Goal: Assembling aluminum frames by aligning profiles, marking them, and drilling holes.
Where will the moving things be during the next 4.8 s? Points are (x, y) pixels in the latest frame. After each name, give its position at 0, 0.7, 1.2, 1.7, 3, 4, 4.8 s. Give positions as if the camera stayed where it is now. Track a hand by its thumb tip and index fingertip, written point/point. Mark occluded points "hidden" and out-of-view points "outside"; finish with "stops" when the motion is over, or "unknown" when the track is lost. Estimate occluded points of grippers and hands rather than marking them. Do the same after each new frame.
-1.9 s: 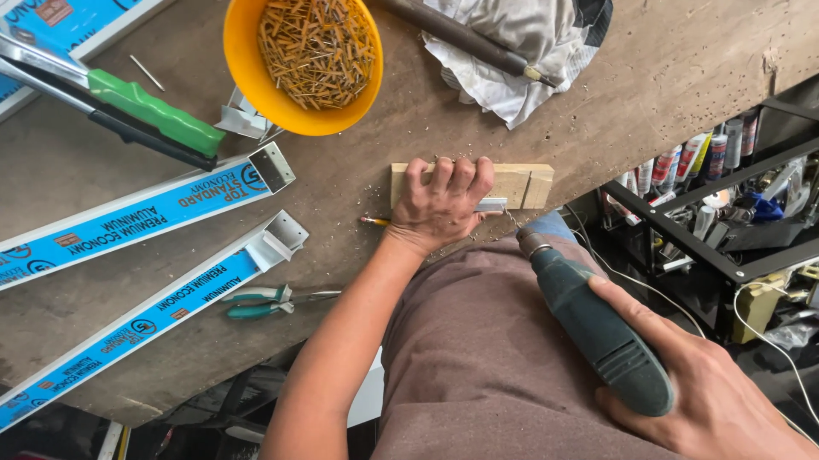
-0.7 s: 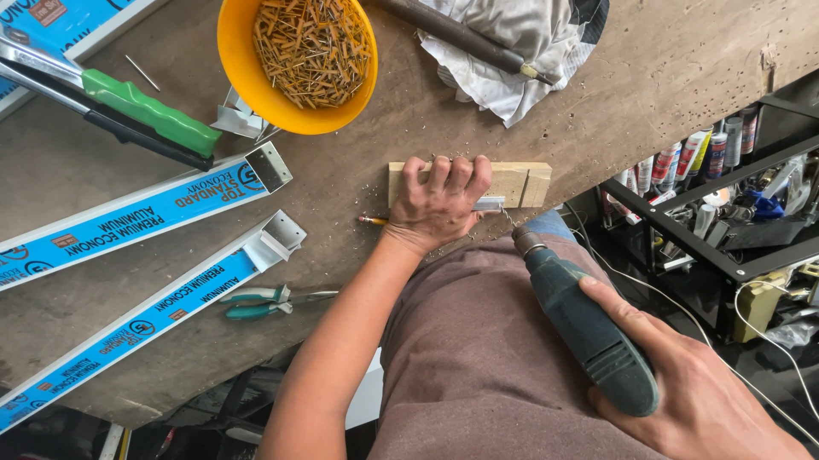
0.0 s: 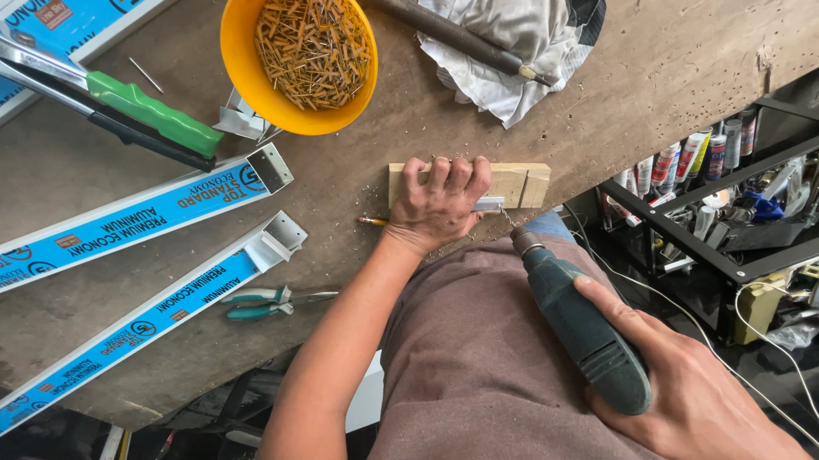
dark teal electric drill: (581, 322) (578, 315) (575, 318) (572, 318) (570, 316) (694, 352) (584, 341)
left hand: (461, 196)/(476, 164) (461, 192)/(476, 162) (459, 192)/(475, 161) (460, 192)/(476, 159) (465, 199)/(479, 162) (511, 215)/(474, 175) (491, 225)/(489, 160)
right hand: (595, 394)/(579, 276) (605, 398)/(567, 261) (598, 396)/(566, 267) (588, 395)/(562, 268) (600, 388)/(555, 287) (683, 432)/(699, 303) (593, 421)/(591, 304)

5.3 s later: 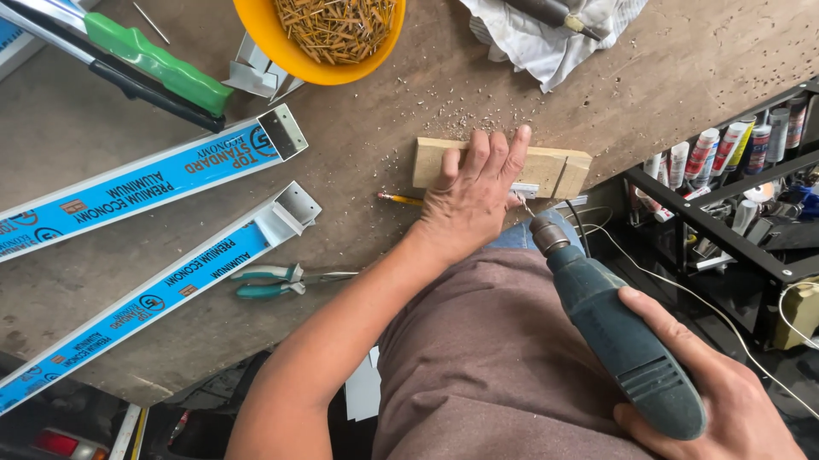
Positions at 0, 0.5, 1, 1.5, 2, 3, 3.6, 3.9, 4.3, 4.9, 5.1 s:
dark teal electric drill: (617, 330) (612, 335) (606, 331) (600, 330) (584, 332) (593, 319) (591, 317) (588, 319) (586, 319) (610, 280) (570, 320)
small aluminum angle bracket: (522, 190) (518, 191) (514, 191) (512, 188) (502, 187) (495, 179) (496, 182) (495, 189) (492, 193) (496, 197) (501, 207)
left hand: (513, 193)/(523, 130) (512, 186)/(520, 132) (518, 190)/(520, 134) (523, 191)/(519, 134) (493, 175)/(515, 135) (487, 167)/(506, 135) (488, 170)/(508, 136) (489, 171)/(509, 138) (489, 171)/(511, 137) (492, 174)/(512, 138) (493, 176)/(515, 140)
right hand: (624, 419)/(628, 286) (619, 423)/(623, 290) (615, 422)/(617, 287) (609, 424)/(612, 287) (598, 426)/(584, 281) (614, 405)/(587, 263) (597, 402)/(587, 260) (604, 404)/(586, 262) (604, 404)/(582, 265) (628, 377)/(593, 236) (609, 395)/(551, 294)

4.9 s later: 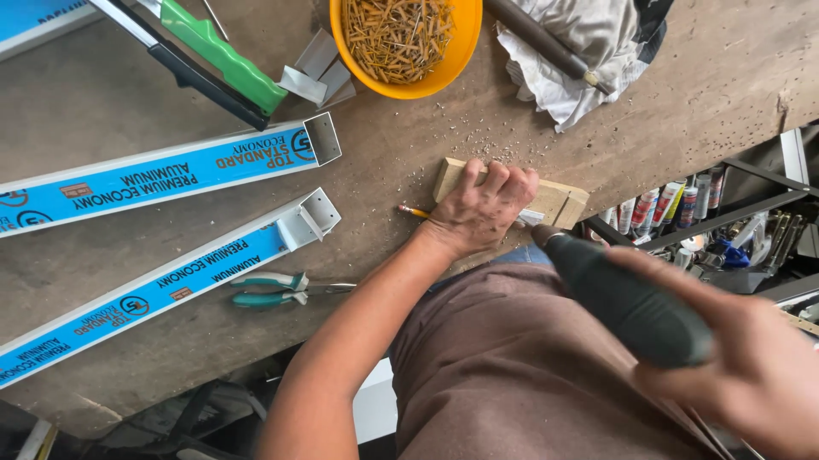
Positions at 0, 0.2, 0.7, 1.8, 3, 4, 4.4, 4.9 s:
dark teal electric drill: (621, 296) (582, 332) (627, 312) outside (809, 86) stops
wooden block: (512, 193) (512, 193) (512, 193) (515, 195) (499, 208) stops
small aluminum angle bracket: (530, 216) (530, 220) (533, 221) hidden hidden (541, 178) stops
green-handled rivet gun: (164, 28) (164, 28) (164, 28) (164, 28) (164, 28) (175, 220) (161, 368) (271, 369)
left hand: (507, 199)/(528, 169) (509, 201)/(531, 171) (506, 205)/(535, 177) (546, 233)/(573, 217) (342, 322)/(315, 309) (186, 234)/(199, 247) (159, 425)/(88, 367) (269, 442)/(207, 367)
right hand: (640, 383)/(604, 258) (619, 403)/(567, 309) (672, 388)/(617, 285) (791, 86)/outside (301, 132)/(270, 78) (278, 316)/(203, 303) (390, 2)/outside (391, 16)/(378, 5)

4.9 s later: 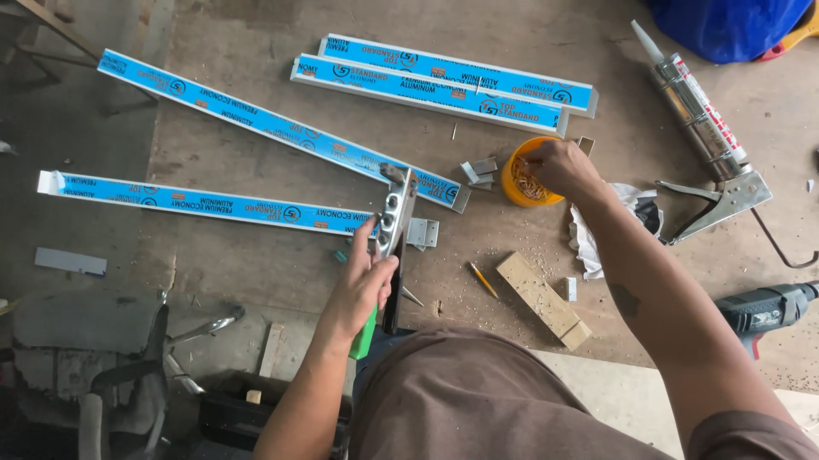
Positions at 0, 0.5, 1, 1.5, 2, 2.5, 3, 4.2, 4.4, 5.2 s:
green-handled rivet gun: (386, 256) (404, 259) (398, 264) (387, 261) (393, 266) (385, 269) (397, 251) (529, 247) (615, 231) (599, 254)
long blue-labeled aluminum profile with end brackets: (238, 208) (238, 208) (238, 208) (238, 208) (238, 208) (238, 208) (238, 208) (238, 208) (241, 207) (267, 214)
small blind rivet: hidden hidden (465, 190) (452, 193) (438, 196) (427, 201) (430, 162) hidden hidden hidden
left hand: (393, 258)/(379, 220) (412, 281)/(411, 230) (396, 280)/(407, 228) (386, 279)/(397, 228) (390, 282)/(402, 238) (383, 282)/(391, 237) (368, 288)/(380, 208) (412, 239)/(390, 169) (412, 251)/(419, 211) (416, 256)/(436, 229)
right hand: (531, 169)/(526, 164) (534, 171)/(534, 152) (459, 197)/(462, 179) (533, 153)/(539, 139) (441, 187)/(441, 182) (428, 198)/(426, 194) (436, 240)/(417, 247) (535, 244)/(525, 216) (605, 261)/(604, 242) (567, 289)/(571, 296)

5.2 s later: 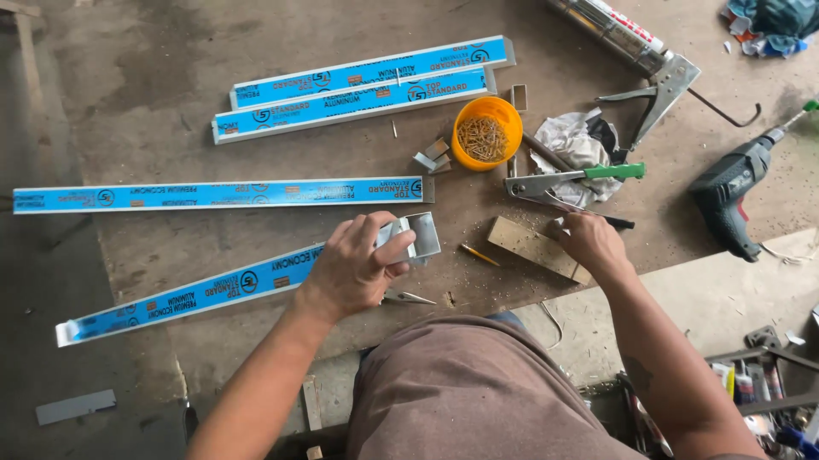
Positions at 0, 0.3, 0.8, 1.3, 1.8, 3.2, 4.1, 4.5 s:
small aluminum angle bracket: (562, 225) (532, 245) (396, 340) (394, 337) (395, 338) (451, 377) (485, 359) (485, 361)
long blue-labeled aluminum profile with end brackets: (250, 282) (221, 313) (206, 359) (191, 362) (192, 361) (215, 370) stops
left hand: (409, 267)/(417, 234) (387, 332)/(390, 301) (372, 407)/(391, 377) (350, 401)/(363, 394) (361, 396)/(380, 391) (402, 428)/(407, 406) (417, 414)/(415, 401) (412, 406)/(417, 398)
right hand: (558, 232)/(565, 236) (535, 232)/(530, 236) (404, 357)/(390, 373) (430, 328)/(393, 370) (425, 371)/(398, 375) (439, 426)/(447, 376) (475, 412)/(474, 334) (478, 408)/(473, 336)

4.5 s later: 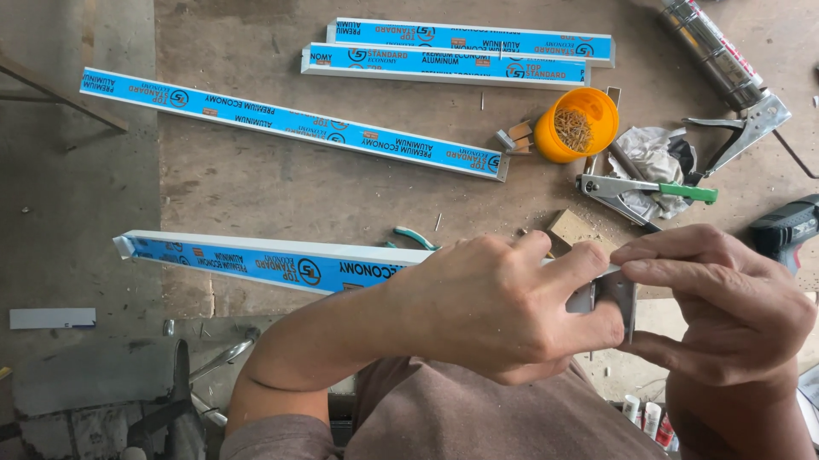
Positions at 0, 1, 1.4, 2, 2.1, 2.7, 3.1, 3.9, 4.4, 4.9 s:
small aluminum angle bracket: (623, 304) (621, 309) (622, 308) (621, 302) (623, 303) (626, 300) (626, 298) (634, 300) (635, 301) (641, 302)
long blue-labeled aluminum profile with end brackets: (315, 268) (342, 261) (332, 263) (369, 251) (370, 251) (359, 250) stops
left hand: (575, 320)/(593, 308) (582, 335)/(585, 313) (580, 336)/(586, 313) (577, 329)/(577, 310) (578, 326)/(577, 309) (585, 327)/(580, 308) (585, 326)/(585, 303) (585, 324)/(574, 311) (584, 326)/(574, 313) (590, 328)/(583, 312)
right hand: (618, 344)/(637, 269) (619, 342)/(624, 272) (620, 339)/(628, 269) (616, 330)/(616, 270) (618, 330)/(618, 271) (616, 329)/(623, 268) (615, 325)/(623, 269) (623, 326)/(629, 268) (629, 327)/(630, 271) (634, 330)/(638, 269)

